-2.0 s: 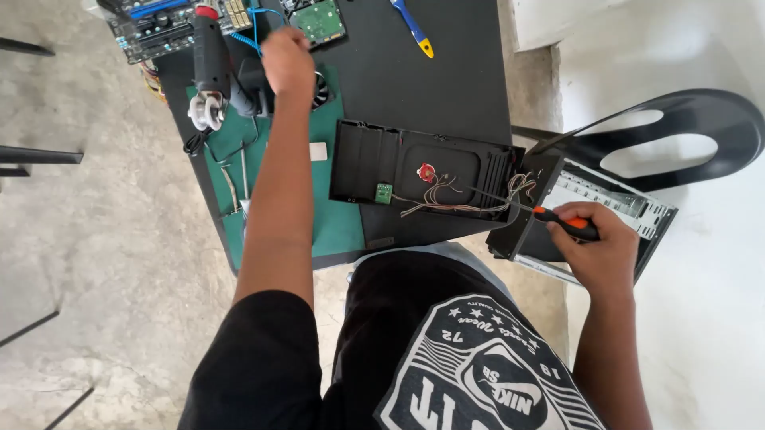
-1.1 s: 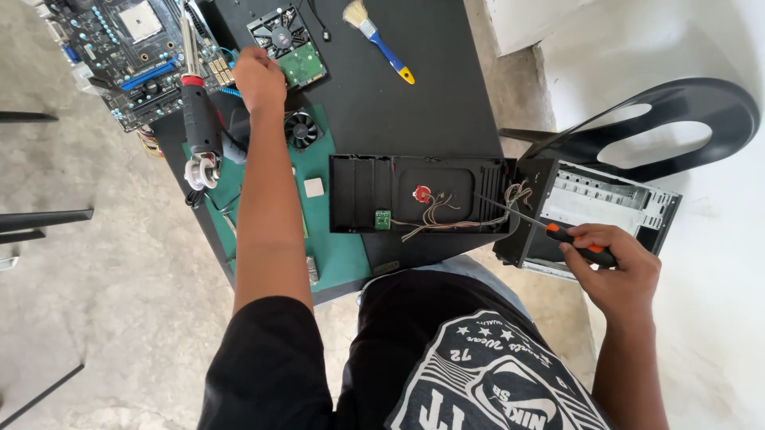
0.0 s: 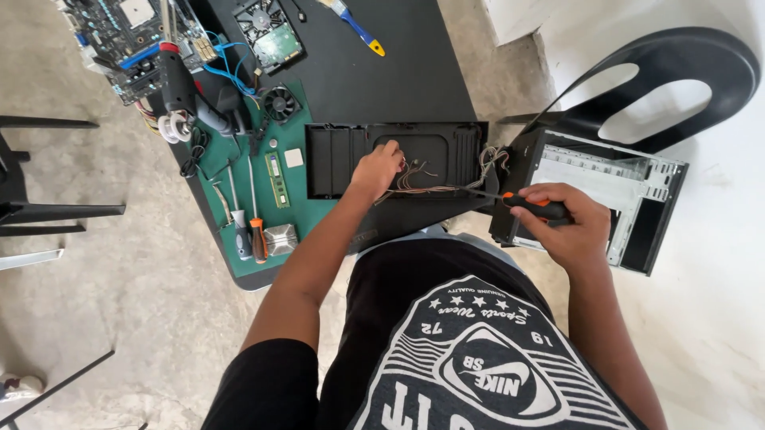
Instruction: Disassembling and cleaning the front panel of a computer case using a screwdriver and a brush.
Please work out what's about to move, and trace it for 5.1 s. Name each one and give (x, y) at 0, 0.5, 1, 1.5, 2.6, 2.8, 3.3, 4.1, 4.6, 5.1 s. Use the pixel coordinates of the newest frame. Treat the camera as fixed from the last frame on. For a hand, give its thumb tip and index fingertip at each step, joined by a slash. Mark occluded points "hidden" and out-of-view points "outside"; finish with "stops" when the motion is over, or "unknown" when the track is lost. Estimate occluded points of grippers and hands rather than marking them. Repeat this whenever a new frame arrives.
orange and black screwdriver: (510, 198) (516, 199) (503, 194) (502, 188) (547, 210) (552, 222) (382, 181) (338, 184) (327, 181) (328, 176)
wire bundle with red switch: (440, 189) (439, 189) (439, 191) (432, 191) (425, 153) (408, 132) stops
left hand: (398, 169)/(397, 159) (395, 164)/(394, 152) (388, 184)/(386, 165) (357, 186)/(362, 177) (385, 161)/(395, 165) (381, 168)/(382, 158) (364, 205)/(346, 187) (364, 182)/(359, 180) stops
right hand: (514, 206)/(530, 200) (522, 206)/(540, 201) (506, 201)/(523, 193) (511, 180)/(524, 174) (538, 184)/(541, 183) (570, 174)/(561, 171) (379, 186)/(392, 171) (325, 184)/(338, 174) (321, 184)/(334, 174) (318, 174)/(332, 165)

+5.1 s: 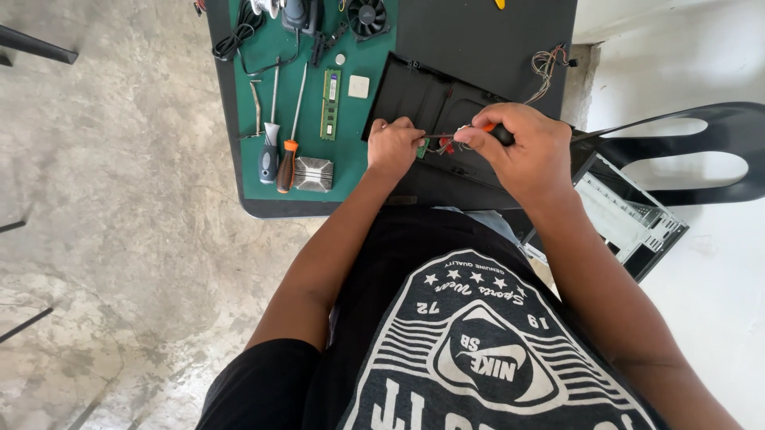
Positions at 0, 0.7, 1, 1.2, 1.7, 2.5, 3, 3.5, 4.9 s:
black plastic front panel: (457, 118) (461, 117) (469, 103) (477, 106) (489, 109) (498, 141) (485, 141) (480, 150) (499, 165)
left hand: (423, 140)/(420, 135) (407, 138)/(420, 135) (424, 138)/(434, 138) (430, 139)/(436, 141) (427, 135)/(410, 152) (432, 129)/(427, 146) (435, 134)/(421, 157) (421, 136)/(432, 151) (446, 132)/(446, 128)
right hand: (460, 127)/(478, 122) (452, 130)/(489, 136) (446, 151)/(452, 151) (452, 154)/(453, 151) (458, 166)/(450, 154) (452, 163)/(451, 138) (469, 161)/(460, 166) (472, 152)/(460, 156) (433, 129)/(460, 102)

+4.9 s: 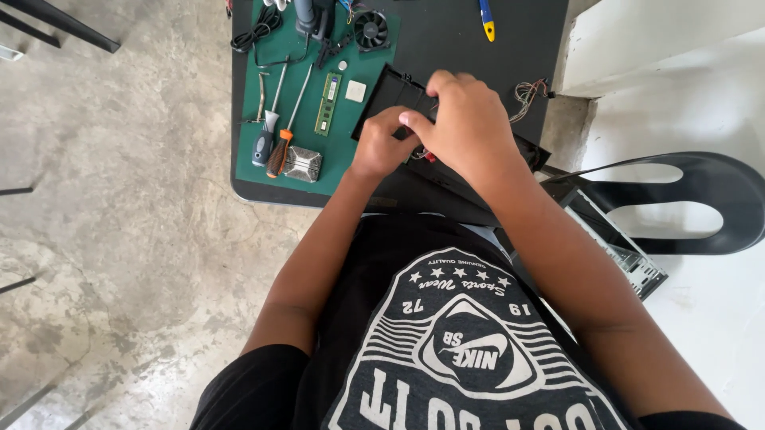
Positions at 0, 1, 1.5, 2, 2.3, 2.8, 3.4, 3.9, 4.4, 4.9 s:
orange and black screwdriver: hidden (444, 128) (431, 152) (429, 152) (427, 152) (425, 152) (421, 151) (422, 143) (431, 115) (429, 110)
left hand: (421, 128)/(422, 125) (410, 137)/(403, 140) (376, 163)/(375, 172) (400, 161)/(399, 160) (401, 162)/(399, 161) (401, 162)/(399, 158) (403, 165)/(402, 158) (402, 166)/(402, 158) (397, 168)/(402, 154) (395, 169)/(400, 154)
right hand: (405, 117)/(433, 98) (435, 140)/(439, 123) (426, 157)/(425, 143) (425, 156)/(425, 142) (424, 156)/(423, 144) (420, 158)/(419, 145) (417, 158)/(416, 141) (412, 149)/(422, 128) (424, 117)/(438, 102) (419, 108)/(436, 96)

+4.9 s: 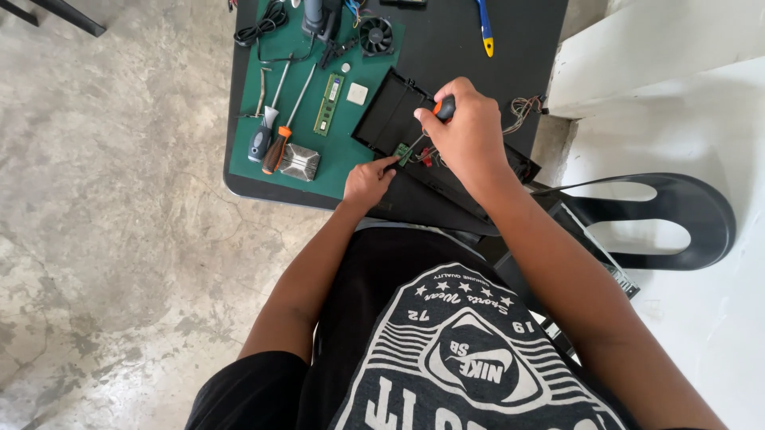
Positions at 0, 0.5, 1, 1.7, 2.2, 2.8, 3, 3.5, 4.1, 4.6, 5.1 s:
orange and black screwdriver: (435, 116) (445, 120) (424, 143) (430, 140) (421, 156) (428, 154) (429, 154) (425, 154) (417, 163) hidden hidden
black plastic front panel: (439, 148) (446, 152) (448, 146) (448, 148) (448, 139) (452, 140) (452, 141) (451, 141) (451, 143) (467, 161) (485, 167)
left hand: (391, 174)/(396, 158) (390, 169)/(396, 157) (390, 168)/(395, 157) (396, 167)/(396, 160) (394, 166)/(391, 163) (395, 163)/(389, 164) (397, 164)/(391, 164) (392, 163)/(390, 162) (388, 165)/(384, 168) (392, 172)/(387, 173) (389, 161)/(382, 167)
right hand: (425, 113)/(442, 103) (440, 94)/(460, 94) (402, 143)/(425, 129) (406, 138)/(448, 156) (398, 154)/(438, 165) (408, 149)/(446, 165) (409, 151)/(447, 167) (406, 156)/(443, 164) (398, 166)/(434, 167) (392, 183)/(399, 188) (406, 167)/(403, 165)

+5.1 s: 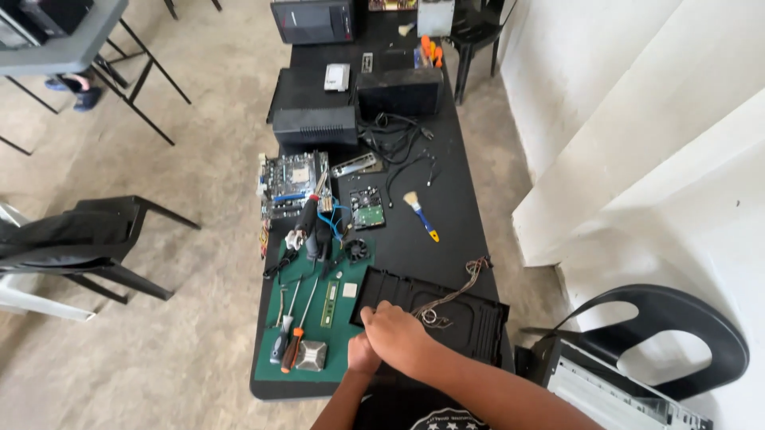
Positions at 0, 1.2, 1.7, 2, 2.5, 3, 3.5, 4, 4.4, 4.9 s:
left hand: (382, 335)/(377, 342) (384, 336)/(381, 348) (389, 339)/(379, 350) (385, 336)/(379, 348) (396, 330)/(381, 344) (399, 332)/(388, 336) (390, 333)/(380, 348) (396, 339)/(391, 347) (396, 333)/(389, 348) (396, 348)/(387, 335)
right hand: (381, 329)/(378, 328) (377, 356)/(379, 288) (385, 333)/(378, 322) (377, 320)/(389, 314) (384, 346)/(363, 296) (377, 344)/(371, 301) (391, 345)/(386, 340) (395, 341)/(393, 337) (379, 335)/(372, 301) (410, 323)/(405, 333)

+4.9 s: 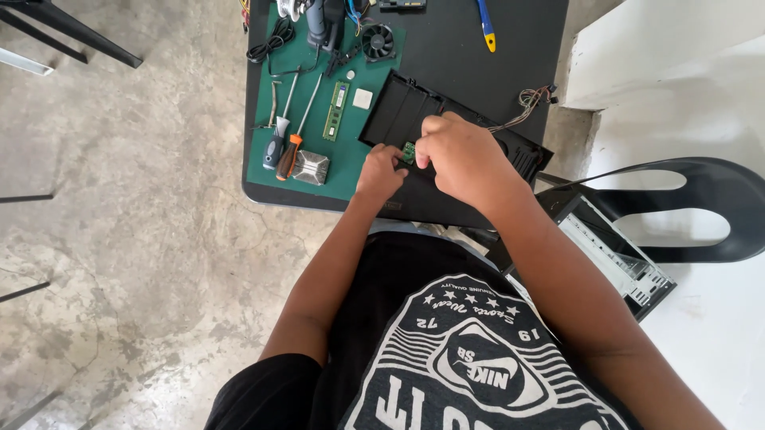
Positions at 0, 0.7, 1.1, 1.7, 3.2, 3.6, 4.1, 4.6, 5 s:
orange and black screwdriver: hidden hidden (500, 123) (430, 207) (375, 199) (377, 195) (374, 175) stops
wire bundle with red switch: (507, 124) (507, 124) (507, 124) (507, 124) (507, 153) (506, 135) (505, 143) (512, 138) (511, 140)
left hand: (406, 174)/(399, 158) (411, 159)/(401, 161) (386, 157)/(381, 169) (371, 150)/(408, 169) (347, 159)/(362, 180) (365, 173)/(352, 183) (413, 165)/(413, 159) (412, 154)/(410, 163) (413, 151)/(411, 162)
right hand: (444, 158)/(435, 169) (408, 147)/(435, 150) (534, 99)/(535, 115) (428, 210)/(429, 203) (448, 168)/(451, 165) (434, 154)/(439, 151) (436, 154)/(438, 152) (439, 149)/(436, 150) (439, 149)/(437, 153)

